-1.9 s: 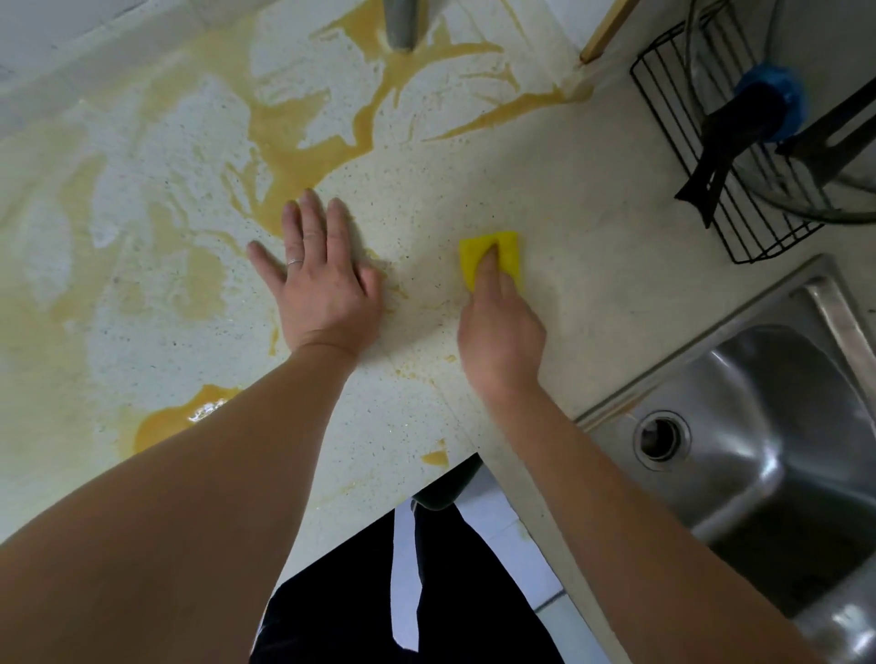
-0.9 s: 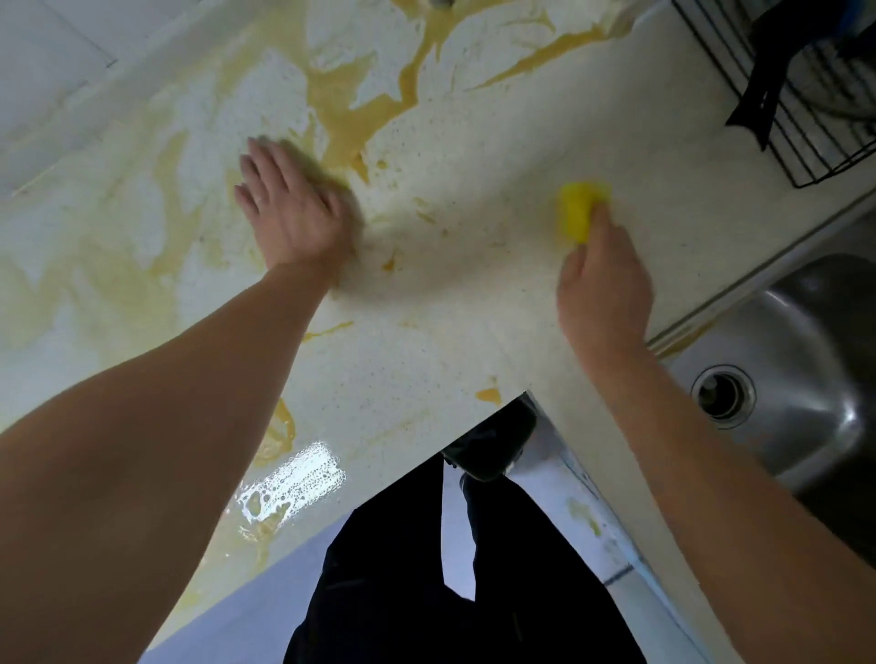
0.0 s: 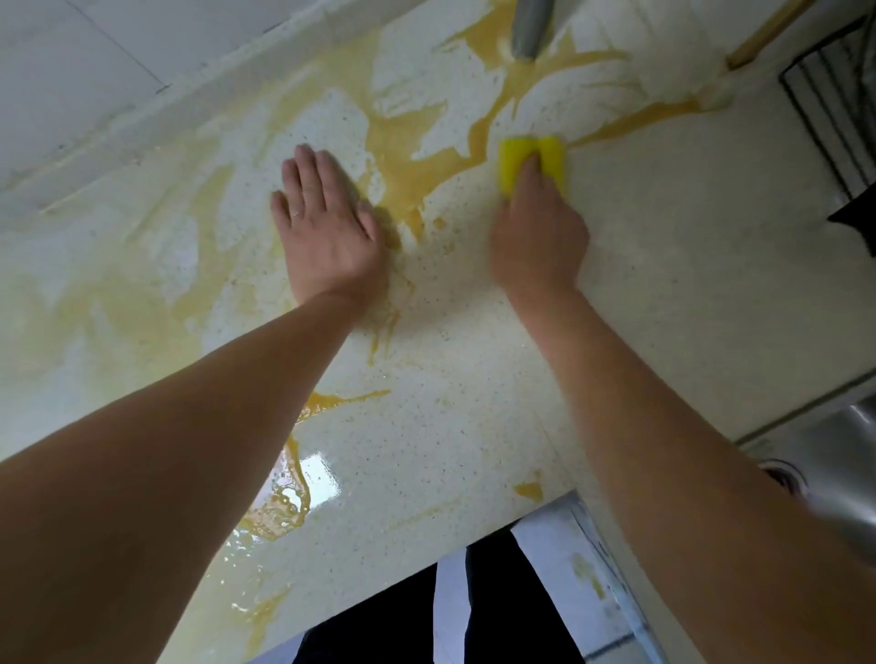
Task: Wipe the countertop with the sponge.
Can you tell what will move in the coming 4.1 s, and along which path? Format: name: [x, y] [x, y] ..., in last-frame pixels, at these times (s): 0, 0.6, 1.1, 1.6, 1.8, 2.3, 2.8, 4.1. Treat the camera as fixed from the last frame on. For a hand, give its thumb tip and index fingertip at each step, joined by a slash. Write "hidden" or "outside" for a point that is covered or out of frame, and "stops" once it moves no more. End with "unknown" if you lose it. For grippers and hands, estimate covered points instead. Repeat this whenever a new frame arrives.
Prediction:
yellow sponge: [531, 163] [564, 152] [777, 146] [651, 141] [771, 109] [698, 158] [730, 140] [706, 137]
left hand: [354, 201]/[311, 149] [353, 198]/[314, 149] [358, 188]/[318, 137] [362, 172]/[323, 118] stops
right hand: [515, 189]/[541, 141] [553, 176]/[570, 151] [769, 181]/[784, 161] [638, 179]/[636, 157] [774, 140]/[752, 146] [711, 136]/[702, 152] [706, 166]/[764, 130] [722, 165]/[700, 125]

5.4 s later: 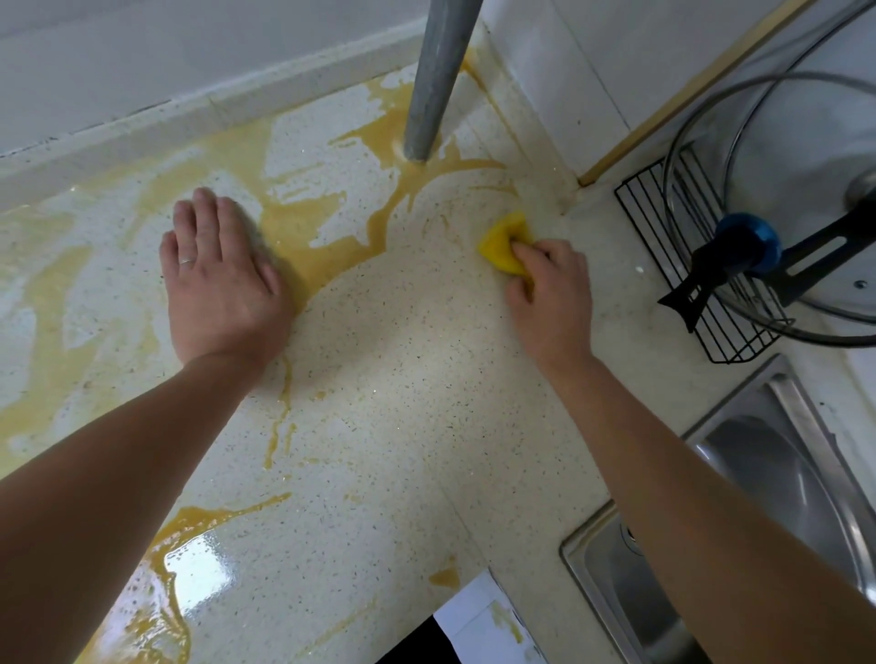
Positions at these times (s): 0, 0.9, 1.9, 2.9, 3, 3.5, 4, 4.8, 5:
yellow sponge: [508, 245] [455, 192] [496, 146] [360, 239] [432, 193] [483, 176] [503, 143] [467, 69] [463, 63]
left hand: [254, 253]/[214, 196] [255, 252]/[213, 195] [253, 247]/[214, 192] [246, 238]/[217, 189] [243, 238]/[216, 189] [246, 242]/[217, 193] [249, 236]/[220, 191] [253, 228]/[228, 189] [251, 228]/[227, 191]
right hand: [519, 274]/[517, 245] [447, 224]/[465, 196] [486, 172]/[503, 146] [373, 269]/[373, 232] [429, 223]/[442, 190] [490, 197]/[495, 179] [509, 183]/[506, 157] [486, 121]/[479, 103] [460, 81]/[445, 65]

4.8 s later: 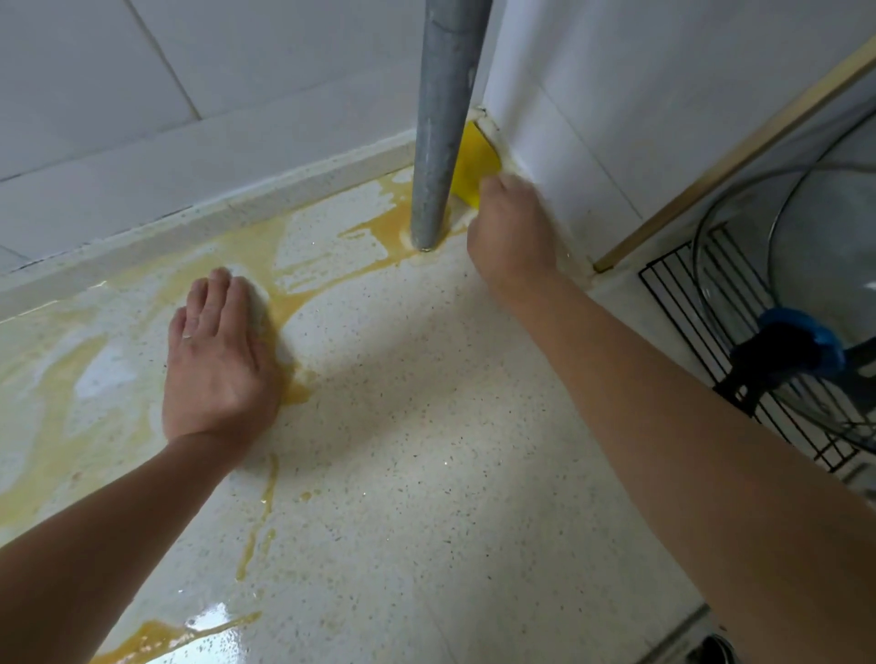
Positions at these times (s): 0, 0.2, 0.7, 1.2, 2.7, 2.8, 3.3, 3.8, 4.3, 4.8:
yellow sponge: [474, 164] [471, 158] [466, 144] [473, 188] [472, 177] [479, 141] [468, 195] [456, 252] [454, 247] [471, 226]
right hand: [494, 211]/[487, 193] [470, 173]/[457, 159] [464, 191]/[476, 160] [488, 215]/[493, 189] [492, 188]/[494, 178] [502, 165]/[498, 144] [457, 211]/[452, 208] [475, 255]/[462, 261] [434, 275]/[442, 254] [495, 239]/[488, 237]

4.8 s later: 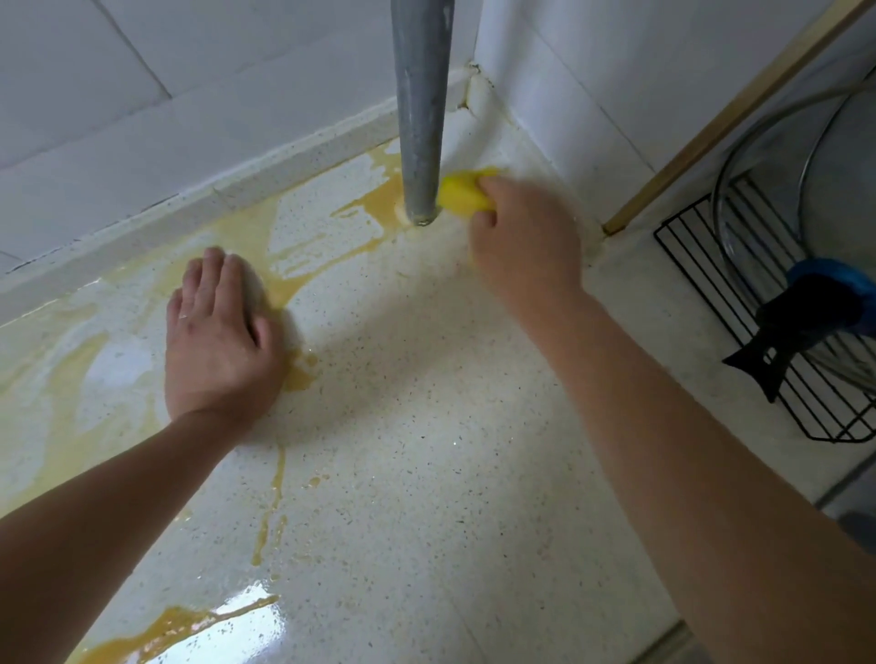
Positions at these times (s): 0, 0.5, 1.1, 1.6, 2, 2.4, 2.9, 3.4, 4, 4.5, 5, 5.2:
yellow sponge: [465, 193] [458, 102] [389, 168] [403, 150] [398, 148] [410, 118] [392, 121] [289, 189] [387, 154] [364, 225] [373, 227] [392, 256]
left hand: [256, 309]/[228, 258] [259, 305]/[234, 255] [256, 303]/[222, 252] [255, 302]/[221, 252] stops
right hand: [491, 204]/[485, 203] [453, 138]/[454, 135] [406, 170]/[411, 169] [444, 136]/[432, 149] [450, 153]/[443, 149] [347, 183]/[369, 138] [364, 179]/[369, 184] [321, 199]/[317, 173] [381, 214]/[382, 187] [368, 275]/[364, 223] [409, 252]/[390, 197] [421, 289]/[400, 239]

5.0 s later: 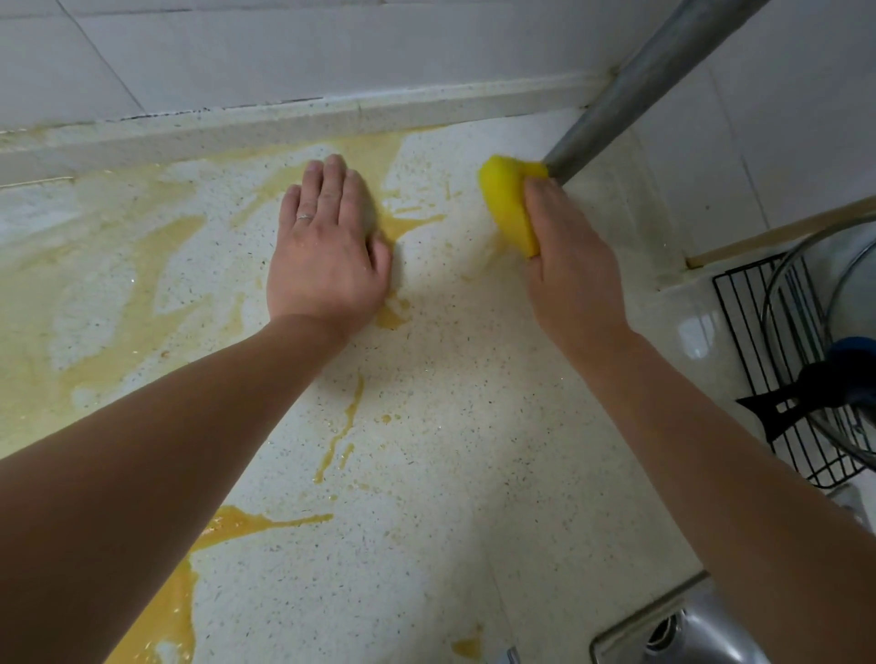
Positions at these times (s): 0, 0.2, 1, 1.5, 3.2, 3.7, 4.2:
yellow sponge: [511, 200] [504, 231] [563, 241] [425, 260] hidden [596, 114] hidden
right hand: [538, 234]/[538, 177] [521, 270]/[518, 217] [564, 270]/[570, 228] [454, 304]/[437, 251] unknown

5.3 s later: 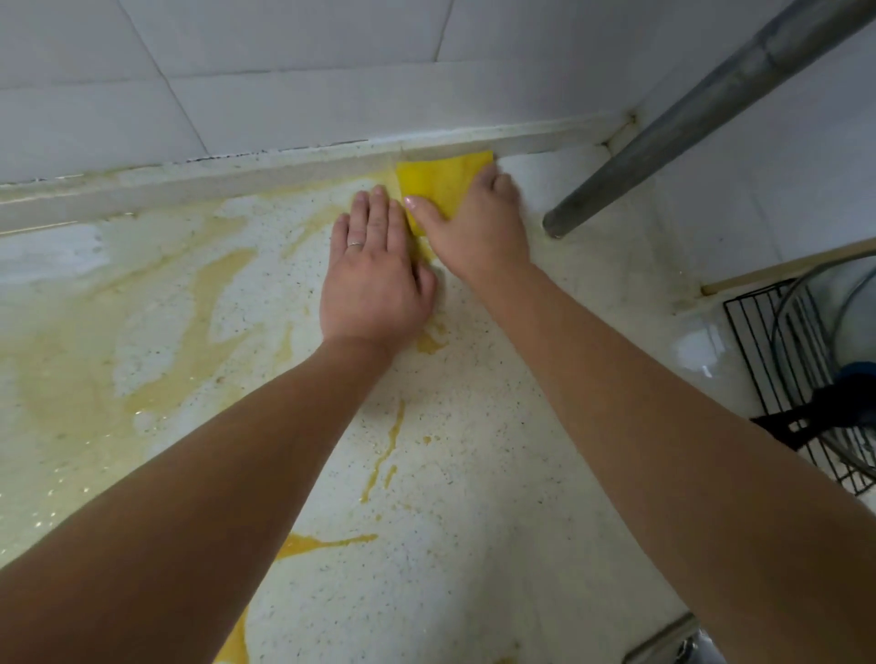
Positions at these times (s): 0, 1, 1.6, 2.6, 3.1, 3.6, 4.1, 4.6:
yellow sponge: [442, 188] [419, 212] [345, 257] [366, 283] [308, 390] [332, 394] [446, 184] [423, 214]
left hand: [420, 255]/[389, 199] [282, 435]/[250, 294] [270, 398]/[224, 306] [252, 382]/[224, 310] [246, 379]/[220, 310] [243, 377]/[218, 310] [232, 373]/[217, 309] [213, 371]/[210, 309]
right hand: [416, 197]/[501, 167] [420, 241]/[443, 223] [384, 302]/[355, 242] [387, 341]/[375, 287] [326, 424]/[318, 374] [345, 435]/[338, 387] [442, 221]/[446, 205] [421, 247]/[427, 232]

